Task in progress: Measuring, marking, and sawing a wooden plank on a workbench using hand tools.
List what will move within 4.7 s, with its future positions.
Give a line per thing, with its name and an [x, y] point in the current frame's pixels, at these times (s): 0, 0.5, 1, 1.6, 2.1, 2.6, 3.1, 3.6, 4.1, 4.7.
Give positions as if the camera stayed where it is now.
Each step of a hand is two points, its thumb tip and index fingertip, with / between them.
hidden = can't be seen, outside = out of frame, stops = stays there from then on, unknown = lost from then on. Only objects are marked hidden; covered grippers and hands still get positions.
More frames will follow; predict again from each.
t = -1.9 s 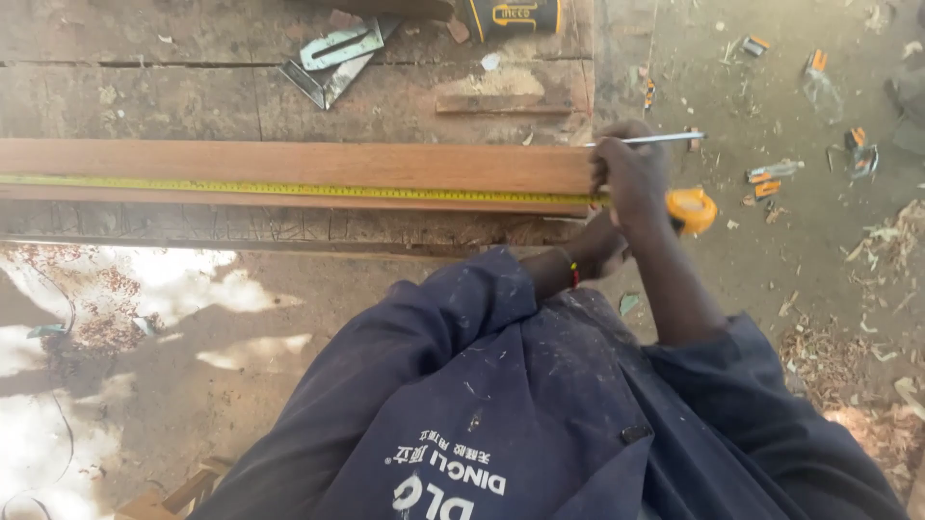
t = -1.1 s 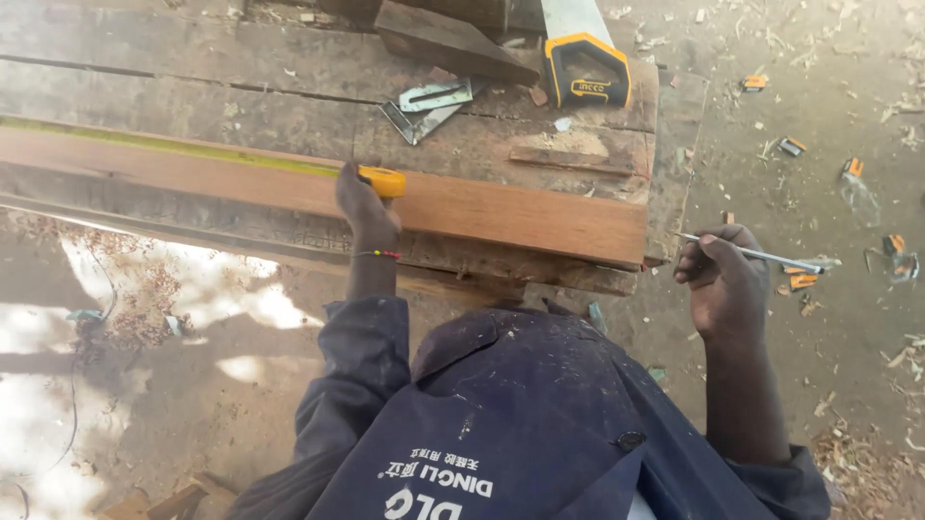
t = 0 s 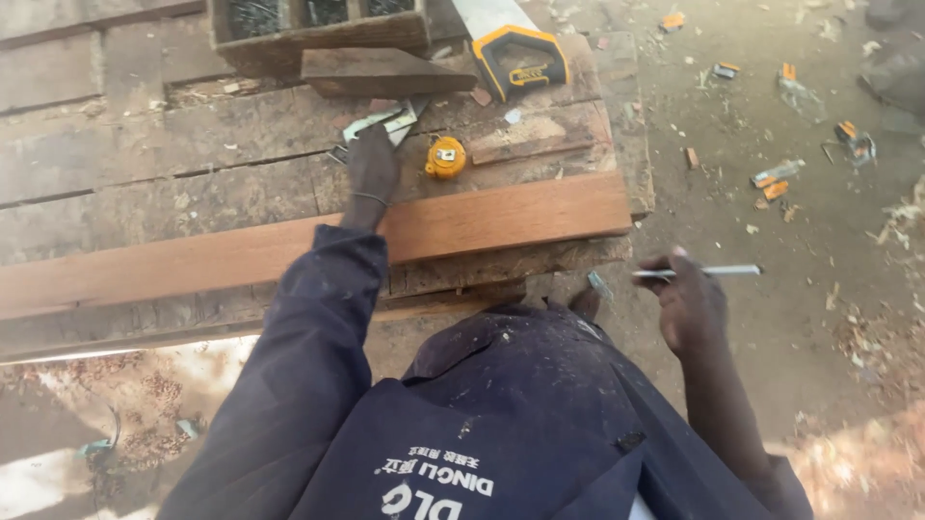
long reddish wooden plank: [303, 248] [303, 248] [303, 248] [303, 248] [303, 248] [303, 248] [303, 248] [303, 248] [328, 245] [344, 247]
silver pencil: [698, 270] [575, 259] [605, 239] [640, 245] [617, 201] [609, 198] [635, 247] [631, 212] [649, 252] [662, 249]
metal try square: [390, 133] [510, 208] [568, 200] [568, 201] [569, 200] [569, 200] [570, 198] [569, 200] [617, 204] [631, 190]
left hand: [385, 144]/[384, 138] [541, 230]/[527, 212] [554, 278]/[576, 204] [550, 262]/[574, 207] [550, 262]/[576, 205] [549, 264]/[579, 203] [551, 261]/[571, 211] [557, 270]/[570, 210] [556, 223]/[551, 170] [555, 208]/[563, 177]
right hand: [676, 252]/[642, 261] [548, 265]/[540, 258] [577, 239]/[564, 258] [624, 236]/[608, 248] [610, 194]/[601, 180] [605, 190]/[598, 176] [607, 248]/[600, 245] [609, 209]/[600, 214] [623, 255]/[615, 260] [641, 244]/[630, 247]

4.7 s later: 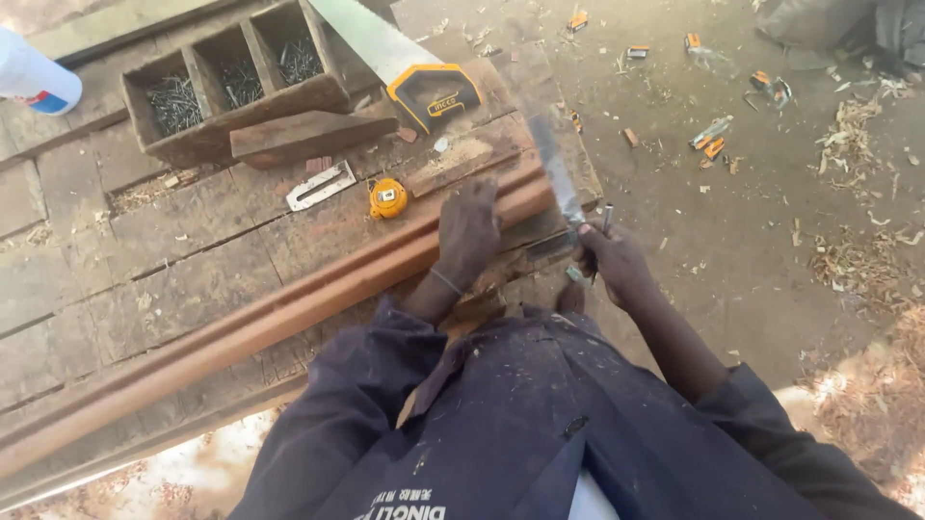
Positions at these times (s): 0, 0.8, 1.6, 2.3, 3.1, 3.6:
long reddish wooden plank: [289, 308] [297, 301] [293, 298] [285, 308] [320, 299] [315, 307]
silver pencil: [604, 231] [575, 225] [538, 199] [544, 213] [646, 135] [718, 80]
metal try square: [561, 185] [493, 177] [491, 174] [490, 175] [494, 174] [595, 183]
left hand: [495, 218]/[495, 189] [511, 238]/[507, 201] [513, 236]/[505, 198] [511, 234]/[505, 202] [518, 239]/[506, 191] [500, 230]/[487, 206]
right hand: [583, 231]/[575, 237] [562, 209]/[547, 214] [522, 201]/[524, 196] [530, 218]/[522, 233] [514, 216]/[511, 228] [601, 228]/[598, 228]

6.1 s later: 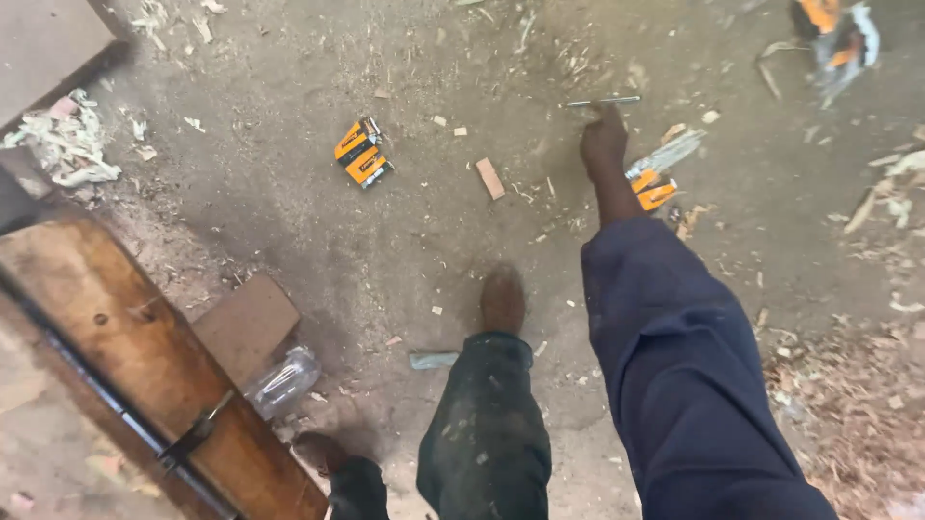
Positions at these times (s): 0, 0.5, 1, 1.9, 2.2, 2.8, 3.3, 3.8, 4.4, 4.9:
long reddish wooden plank: hidden hidden hidden [162, 314] [196, 369] [218, 395] stops
silver pencil: [600, 101] [563, 179] [606, 395] [628, 283] [523, 246] [516, 280] stops
metal try square: hidden hidden hidden [402, 266] [414, 262] [429, 267] [419, 273] stops
right hand: [596, 117]/[595, 106] [561, 198]/[559, 201] [591, 409]/[598, 416] [599, 283]/[597, 276] [498, 296]/[497, 228] [487, 291]/[481, 256] [492, 294]/[487, 256] stops

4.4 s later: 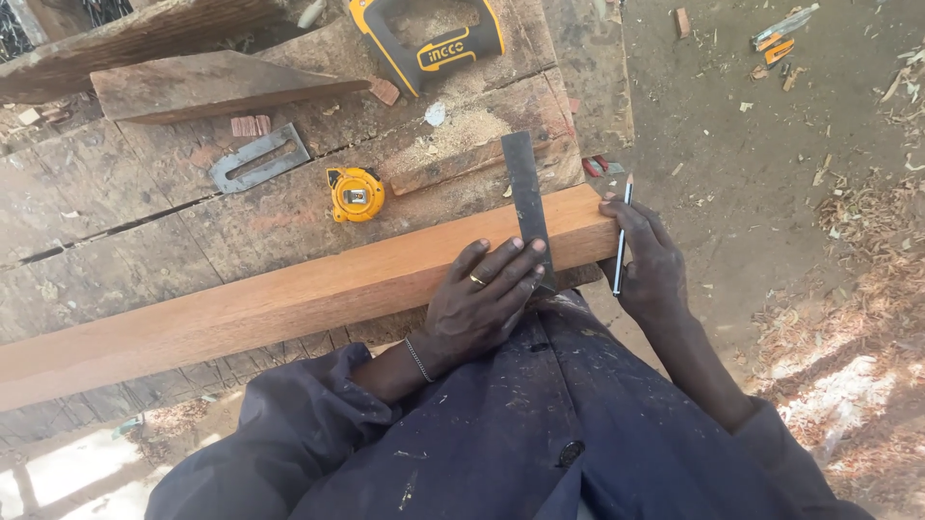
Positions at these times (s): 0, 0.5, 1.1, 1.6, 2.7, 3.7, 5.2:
long reddish wooden plank: [303, 299] [303, 300] [294, 298] [283, 303] [279, 327] [305, 309] [387, 244]
silver pencil: [623, 235] [623, 234] [640, 268] [587, 303] [706, 315] hidden [653, 224]
metal try square: [528, 211] [528, 210] [523, 194] [522, 192] [704, 218] [585, 212] [580, 193]
left hand: [533, 282]/[546, 270] [532, 281]/[547, 269] [532, 278]/[539, 252] [527, 282]/[535, 254] [516, 283]/[488, 225] [559, 296]/[598, 250] [582, 281]/[590, 238]
right hand: [592, 243]/[606, 206] [592, 244]/[606, 206] [644, 261]/[608, 224] [572, 284]/[580, 283] [675, 288]/[651, 290] [585, 265]/[578, 296] [633, 191]/[630, 195]

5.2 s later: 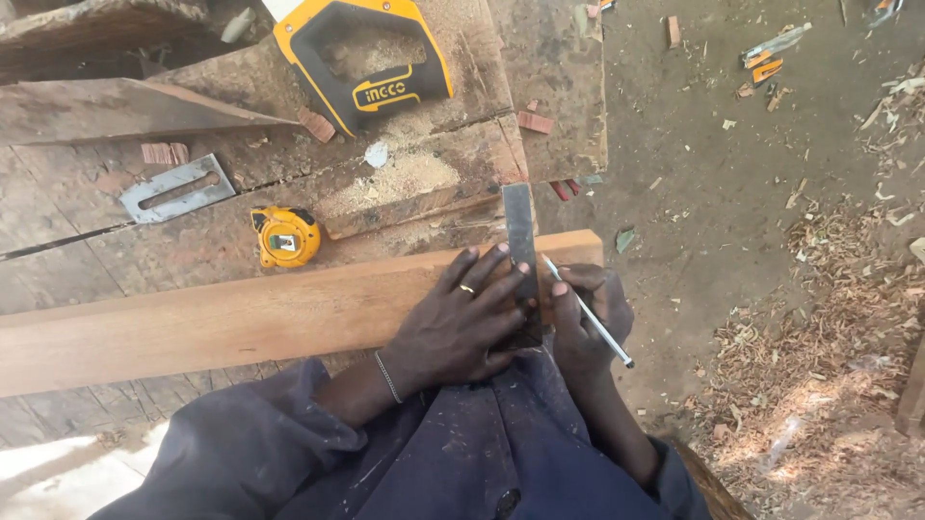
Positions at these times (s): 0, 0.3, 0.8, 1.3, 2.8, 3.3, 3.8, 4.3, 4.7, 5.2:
long reddish wooden plank: [301, 313] [295, 314] [278, 331] [264, 348] [196, 363] [233, 389] stops
silver pencil: [587, 311] [587, 305] [586, 293] [596, 378] [620, 262] [619, 323] [636, 354] [666, 378] [667, 376] [660, 373]
metal try square: [522, 257] [521, 259] [522, 263] [524, 284] [368, 350] [489, 333] [546, 279] [559, 302] [550, 292] [548, 300]
left hand: [516, 352]/[527, 309] [517, 350]/[526, 307] [516, 359]/[519, 318] [511, 367]/[517, 326] [281, 385]/[285, 358] [425, 280]/[442, 261] [513, 222]/[527, 214] [548, 275]/[542, 233] [527, 246]/[535, 224] [533, 259]/[529, 236]
right hand: [569, 275]/[569, 272] [572, 270]/[570, 269] [565, 268]/[562, 262] [560, 370]/[557, 367] [574, 285]/[595, 222] [576, 331]/[600, 305] [609, 346]/[611, 321] [649, 364]/[647, 337] [651, 363]/[647, 333] [644, 360]/[637, 328]

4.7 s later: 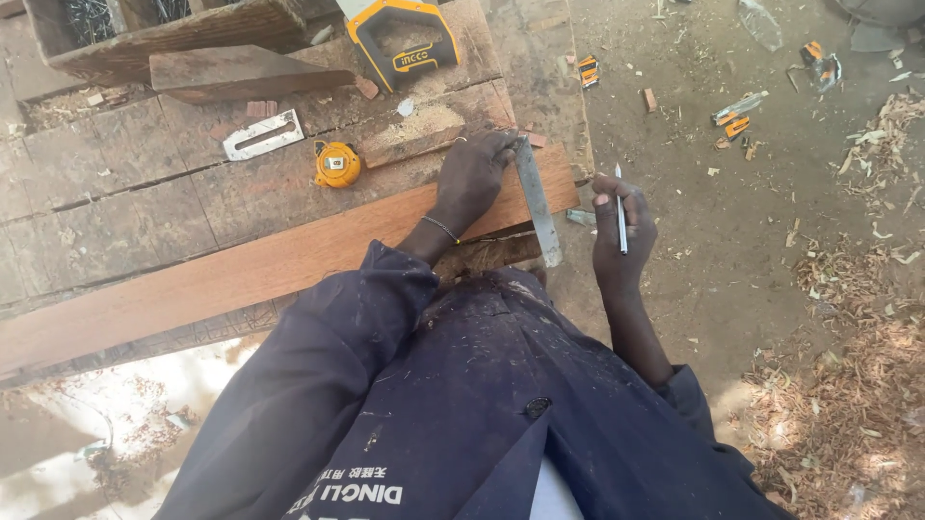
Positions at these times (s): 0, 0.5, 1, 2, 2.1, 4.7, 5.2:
silver pencil: [620, 209] [613, 204] [604, 198] [571, 167] [569, 167] hidden hidden
metal try square: [535, 196] [533, 197] [531, 195] [534, 197] [533, 197] [213, 112] [166, 144]
left hand: [514, 151]/[519, 138] [518, 158]/[514, 142] [527, 168]/[513, 139] [525, 166]/[513, 141] [526, 167]/[513, 141] [276, 129]/[282, 127] [139, 215]/[104, 227]
right hand: [604, 193]/[601, 180] [597, 186]/[593, 173] [602, 187]/[592, 159] [563, 158]/[557, 155] [563, 158]/[557, 155] unknown

